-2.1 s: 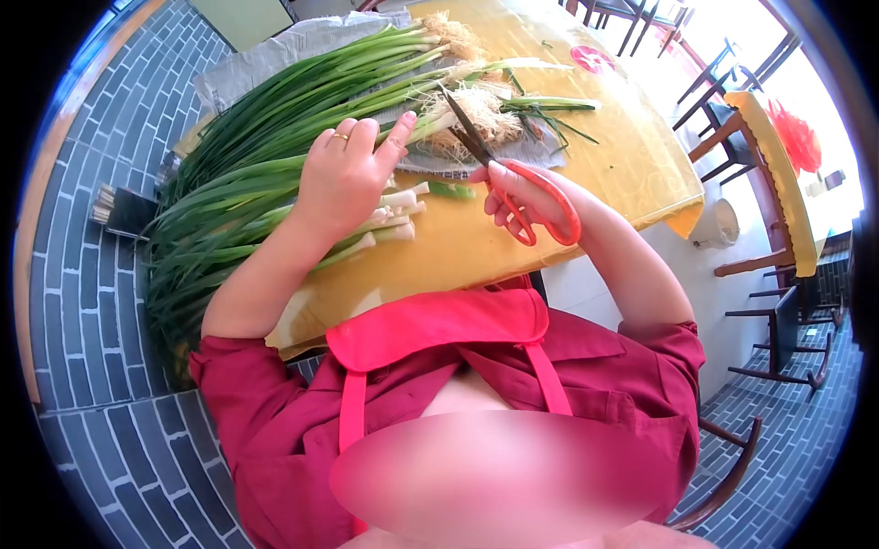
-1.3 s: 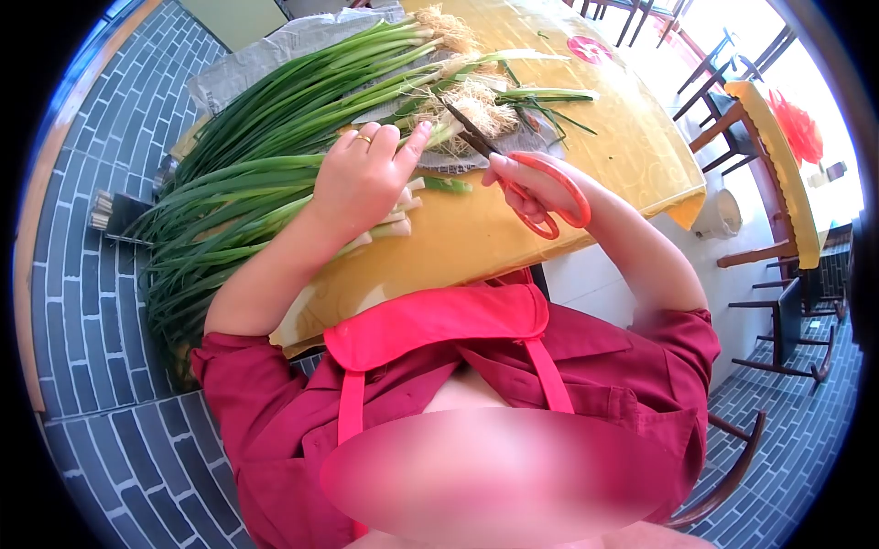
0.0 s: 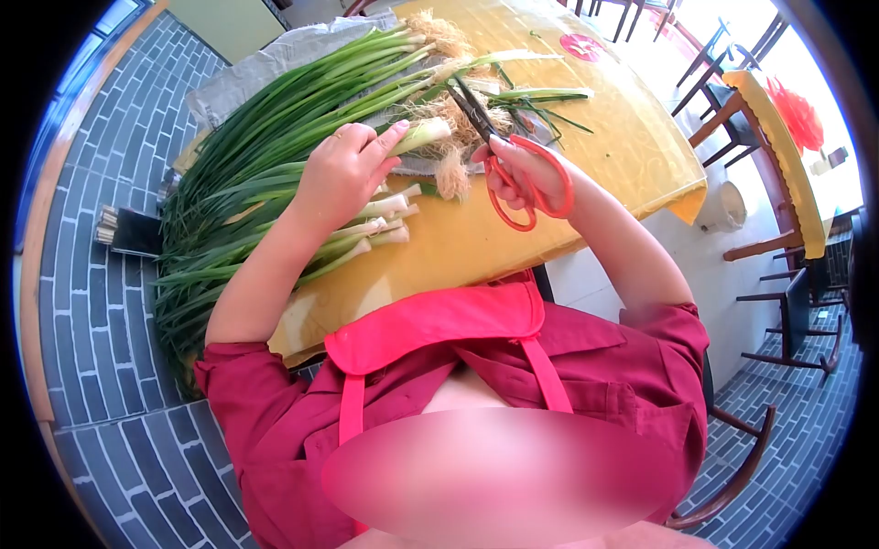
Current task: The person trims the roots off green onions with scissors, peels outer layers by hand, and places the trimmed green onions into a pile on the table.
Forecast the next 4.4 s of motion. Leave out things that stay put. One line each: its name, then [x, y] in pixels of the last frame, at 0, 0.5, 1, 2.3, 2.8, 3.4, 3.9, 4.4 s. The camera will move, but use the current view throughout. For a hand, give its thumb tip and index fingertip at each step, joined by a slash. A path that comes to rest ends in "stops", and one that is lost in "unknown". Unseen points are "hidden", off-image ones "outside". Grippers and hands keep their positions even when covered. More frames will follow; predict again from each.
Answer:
red-handled scissors: [505, 154] [481, 119] [534, 113] [539, 111] [504, 126] [505, 131] [511, 154] [517, 167]
bunch of green onions: [302, 176] [305, 175] [234, 164] [289, 217] [289, 217] hidden hidden hidden
small bunch of green onions: hidden hidden [285, 123] [310, 124] [302, 114] [313, 143] [320, 149] [309, 124]
left hand: [391, 163]/[407, 126] [397, 170]/[425, 135] [305, 135]/[338, 99] [372, 97]/[381, 85] [375, 75]/[376, 67] [394, 106]/[397, 91] [403, 123]/[406, 119] [371, 106]/[371, 92]
right hand: [487, 139]/[480, 167] [457, 124]/[456, 119] [522, 128]/[537, 101] [528, 129]/[542, 95] [488, 139]/[494, 127] [483, 133]/[495, 147] [502, 151]/[501, 175] [512, 153]/[500, 179]

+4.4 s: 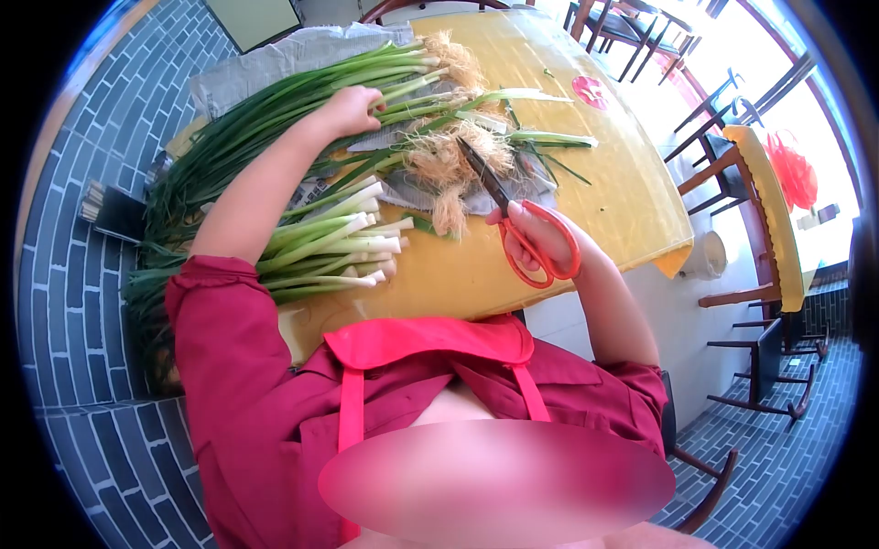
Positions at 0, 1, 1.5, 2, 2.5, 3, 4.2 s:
red-handled scissors: [514, 217] [506, 164] [500, 163] [509, 162] [447, 102] [471, 116] [535, 123]
small bunch of green onions: [309, 135] [276, 121] [276, 129] [270, 125] [296, 126] [281, 119] [252, 132]
left hand: [375, 126]/[377, 110] [352, 115]/[355, 104] [351, 132]/[360, 117] [350, 118]/[348, 99] [384, 130]/[369, 111] [363, 108]/[369, 89] [324, 107]/[340, 100]
right hand: [512, 203]/[496, 225] [498, 141]/[482, 169] [491, 135]/[477, 167] [491, 156]/[487, 165] [402, 115]/[419, 89] [436, 132]/[447, 110] [513, 136]/[535, 124]

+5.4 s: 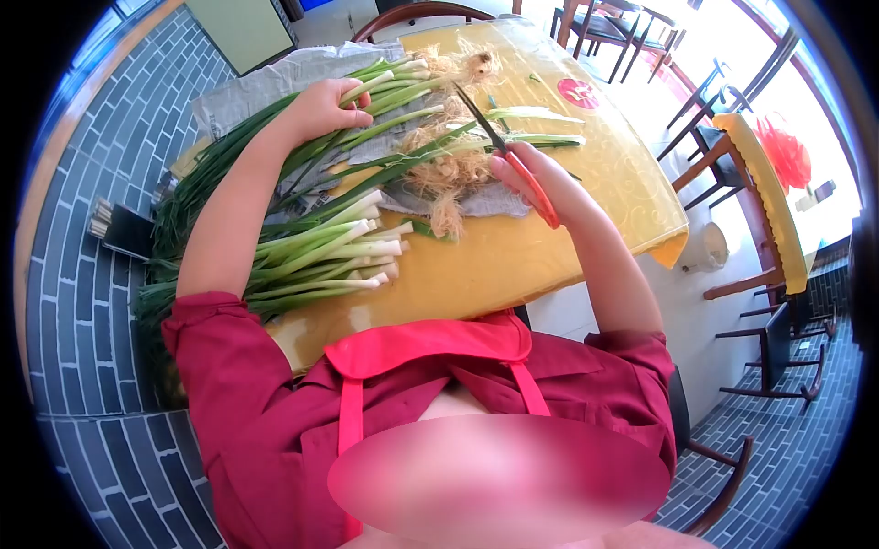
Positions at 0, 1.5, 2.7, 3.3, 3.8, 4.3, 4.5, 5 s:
red-handled scissors: [508, 155] [472, 143] [431, 126] [466, 111] [540, 86] [552, 130] [540, 130] [440, 174]
small bunch of green onions: [291, 126] [282, 138] [270, 128] [168, 116] [76, 208] [75, 231] [220, 265] [244, 262]
green onion outer leaf: hidden hidden [395, 163] [372, 166] [353, 182] [356, 197] [356, 197] hidden
left hand: [366, 121]/[364, 109] [358, 133]/[349, 119] [341, 113]/[345, 96] [159, 32]/[159, 25] unknown
right hand: [491, 164]/[500, 168] [450, 152]/[451, 148] [421, 147]/[418, 134] [438, 118]/[450, 123] [516, 90]/[519, 79] [536, 146]/[539, 128] [525, 154]/[531, 128] [447, 177]/[435, 155]

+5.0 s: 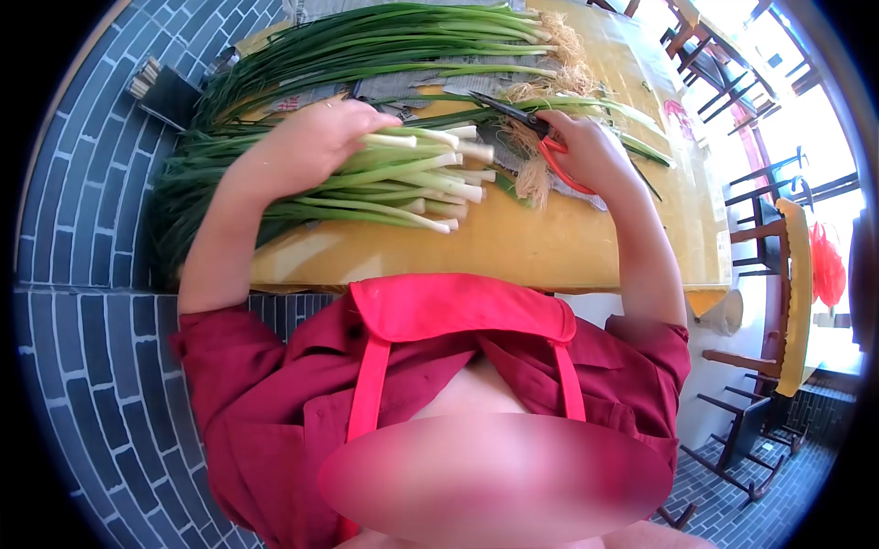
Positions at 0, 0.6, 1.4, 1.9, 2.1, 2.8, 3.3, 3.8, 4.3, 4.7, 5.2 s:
red-handled scissors: [544, 137] [538, 123] [608, 121] [625, 100] [596, 74] [615, 109] [609, 113] [574, 121] [572, 126] [580, 143] [578, 150]
small bunch of green onions: [295, 154] [327, 185] [337, 182] hidden hidden hidden hidden hidden hidden hidden hidden
green onion: hidden hidden [385, 49] [390, 26] [388, 20] [357, 14] outside [348, 31] [358, 55] [349, 47] [303, 152]
left hand: [357, 148]/[393, 122] [392, 219]/[424, 168] [440, 64]/[457, 61] [439, 22]/[445, 8] [441, 19]/[448, 2] [405, 24]/[408, 22] outside/[343, 12] [389, 31]/[376, 48] [405, 59]/[393, 73] [381, 52]/[387, 51] [311, 174]/[316, 156]
right hand: [551, 143]/[544, 117] [543, 136]/[541, 107] [594, 139]/[609, 104] [604, 91]/[610, 87] [575, 51]/[585, 53] [592, 121]/[608, 96] [586, 120]/[598, 101] [569, 111]/[546, 129] [566, 114]/[545, 134] [576, 123]/[561, 146] [563, 159]/[568, 150]

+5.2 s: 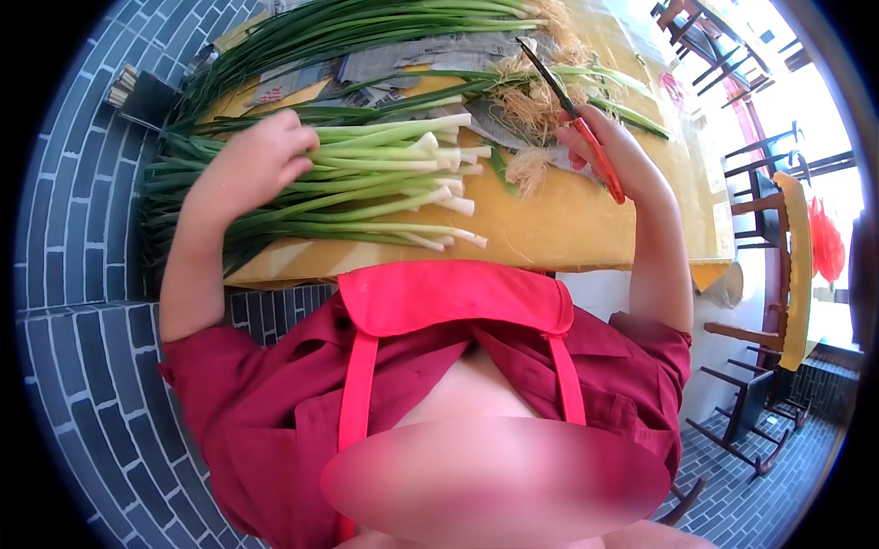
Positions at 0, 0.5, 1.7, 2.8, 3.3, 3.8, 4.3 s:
red-handled scissors: [577, 124] [597, 124] [603, 122] [583, 104] [585, 109] [584, 115] [585, 126]
green onion: [288, 141] [309, 128] hidden hidden hidden hidden hidden
green onion: hidden hidden [425, 10] outside [413, 42] [420, 68] [389, 83]
left hand: [299, 164]/[302, 145] [365, 53]/[378, 36] [470, 28]/[449, 26] outside [491, 32]/[463, 44] [497, 65]/[471, 65] [482, 71]/[459, 68]
right hand: [562, 133]/[565, 124] [588, 136]/[582, 126] [603, 131]/[581, 125] [569, 119]/[560, 91] [562, 109]/[558, 101] [565, 108]/[556, 112] [580, 121]/[562, 142]

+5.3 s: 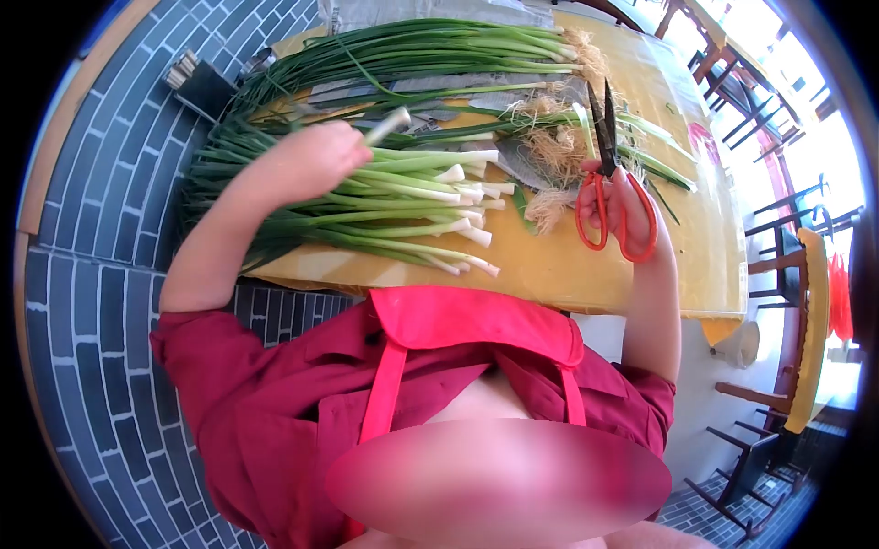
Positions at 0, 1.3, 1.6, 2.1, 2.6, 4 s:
green onion: [309, 172] [340, 172] [340, 172] [340, 172] [340, 172] hidden
green onion: [378, 99] [439, 58] [440, 74] [443, 88] [252, 9] hidden
left hand: [357, 153]/[343, 151] [484, 69]/[492, 67] [485, 88]/[499, 82] [490, 102]/[501, 95] unknown
right hand: [619, 168]/[586, 169] [585, 162]/[576, 170] [583, 159]/[581, 181] [588, 169]/[594, 199] [612, 164]/[587, 178] [618, 180]/[598, 188]

